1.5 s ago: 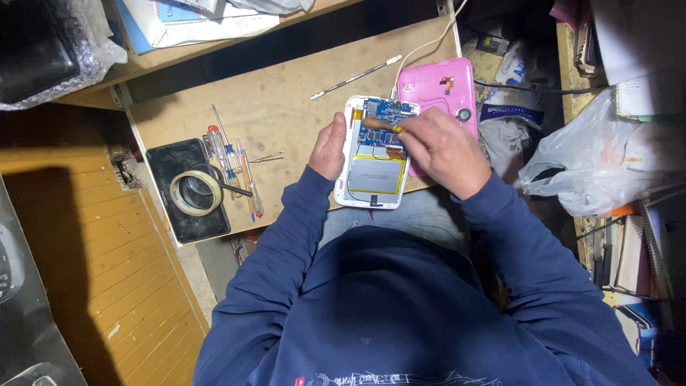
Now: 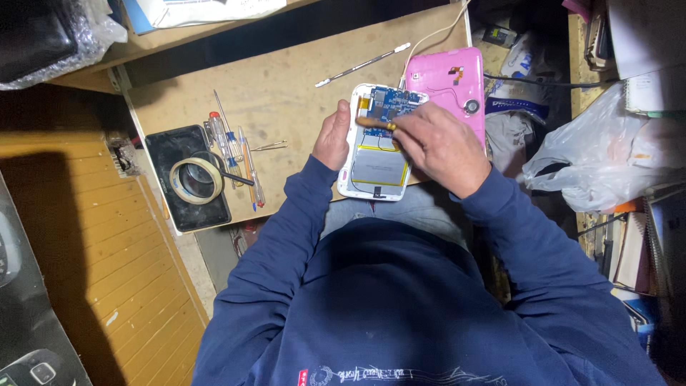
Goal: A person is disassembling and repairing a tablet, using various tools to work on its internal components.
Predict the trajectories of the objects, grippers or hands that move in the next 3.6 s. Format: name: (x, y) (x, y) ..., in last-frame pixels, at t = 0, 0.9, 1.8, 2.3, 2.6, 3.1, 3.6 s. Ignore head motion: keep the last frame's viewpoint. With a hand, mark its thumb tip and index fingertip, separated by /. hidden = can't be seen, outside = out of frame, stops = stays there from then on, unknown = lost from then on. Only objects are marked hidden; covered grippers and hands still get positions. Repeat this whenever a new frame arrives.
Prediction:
opened white tablet with exposed circuit board: (379, 143) (382, 141) (383, 141) (383, 140) (382, 140) (375, 127) (380, 127)
small brush with yellow handle: (392, 127) (404, 114) (418, 120) (425, 124) (452, 107) (447, 136) (427, 144)
white charging cable: (437, 33) (436, 31) (432, 32) (435, 29) (438, 27) (435, 19) (432, 21)
left hand: (339, 110)/(378, 120) (340, 108)/(378, 116) (341, 107)/(377, 109) (344, 106)/(376, 108) (345, 105)/(375, 106) (346, 87)/(370, 93) (354, 84)/(353, 100)
right hand: (398, 130)/(396, 120) (410, 125)/(409, 117) (420, 127)/(418, 118) (431, 129)/(429, 122) (460, 119)/(458, 108) (447, 150)/(448, 137) (429, 163)/(431, 144)

